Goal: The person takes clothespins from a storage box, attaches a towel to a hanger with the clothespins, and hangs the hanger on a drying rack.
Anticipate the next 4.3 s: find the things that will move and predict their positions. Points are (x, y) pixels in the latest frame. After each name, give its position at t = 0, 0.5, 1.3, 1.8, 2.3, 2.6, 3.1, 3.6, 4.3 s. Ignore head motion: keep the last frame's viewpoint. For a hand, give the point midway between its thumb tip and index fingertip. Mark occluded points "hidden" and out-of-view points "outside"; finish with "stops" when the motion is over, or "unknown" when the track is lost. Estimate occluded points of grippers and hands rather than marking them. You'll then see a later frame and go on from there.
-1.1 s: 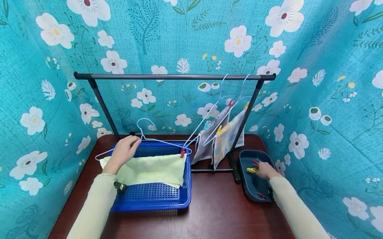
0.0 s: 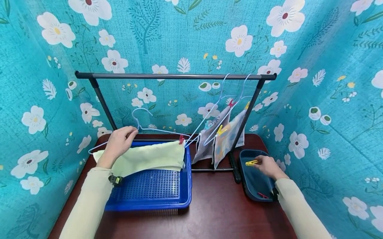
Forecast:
light blue wire hanger: (140, 133) (141, 128) (142, 121) (143, 118) (143, 113) (143, 109) (143, 107) (147, 107) (151, 108)
pale green towel: (145, 158) (146, 152) (147, 148) (148, 146) (148, 142) (149, 140) (149, 139) (152, 139) (153, 140)
yellow clothespin: (252, 163) (248, 159) (234, 159) (226, 158) (218, 160) (212, 159) (195, 159) (188, 155) (174, 148)
red clothespin: (181, 139) (182, 135) (184, 127) (185, 123) (186, 117) (189, 112) (188, 109) (191, 109) (194, 111)
left hand: (140, 132) (141, 127) (142, 120) (142, 116) (140, 111) (141, 109) (141, 106) (144, 105) (148, 105)
right hand: (257, 164) (253, 158) (240, 159) (232, 159) (226, 161) (219, 161) (203, 160) (195, 155) (180, 148)

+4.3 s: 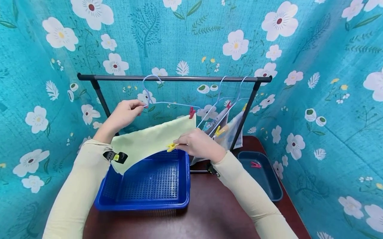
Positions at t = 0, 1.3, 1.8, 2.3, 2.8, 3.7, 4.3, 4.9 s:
pale green towel: (153, 139) (156, 146) (152, 146) (153, 149) stops
yellow clothespin: (172, 147) (146, 141) (139, 138) (135, 138) (132, 137) stops
right hand: (178, 148) (150, 141) (142, 139) (139, 138) (137, 138) stops

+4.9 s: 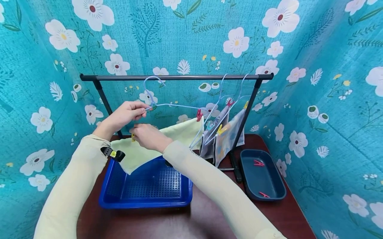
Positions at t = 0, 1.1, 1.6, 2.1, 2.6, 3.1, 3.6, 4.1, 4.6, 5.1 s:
light blue wire hanger: (154, 110) (157, 108) (155, 108) (154, 108) (152, 109) (149, 108) (152, 111) (156, 109) (164, 108) (173, 105)
pale green towel: (155, 149) (167, 136) (165, 135) (164, 136) (163, 135) (153, 142) (157, 143) (159, 142) (165, 141) (170, 138)
yellow clothespin: (133, 138) (130, 139) (130, 138) (129, 137) (127, 137) (123, 138) (127, 140) (130, 140) (137, 138) (149, 137)
red clothespin: (199, 115) (203, 111) (200, 109) (200, 110) (197, 111) (191, 108) hidden hidden hidden hidden
left hand: (151, 109) (153, 108) (152, 108) (151, 107) (149, 108) (147, 108) (150, 110) (153, 110) (157, 112) (163, 114)
right hand: (137, 138) (135, 138) (132, 139) (131, 139) (134, 138) (155, 126) (178, 106) (179, 106) (184, 104) (193, 99)

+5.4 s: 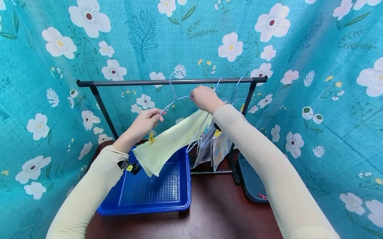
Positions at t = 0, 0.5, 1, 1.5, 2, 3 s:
light blue wire hanger: (177, 105) (183, 104) (189, 103) (196, 102) (201, 104) (202, 107)
pale green towel: (171, 139) (174, 140) (178, 138) (183, 139) (187, 142) (192, 142)
yellow clothespin: (151, 137) (157, 136) (163, 135) (172, 134) (180, 136) (184, 140)
left hand: (167, 114) (170, 117) (177, 115) (186, 114) (192, 117) (196, 122)
right hand: (194, 100) (200, 100) (200, 99) (201, 98) (208, 102) (209, 104)

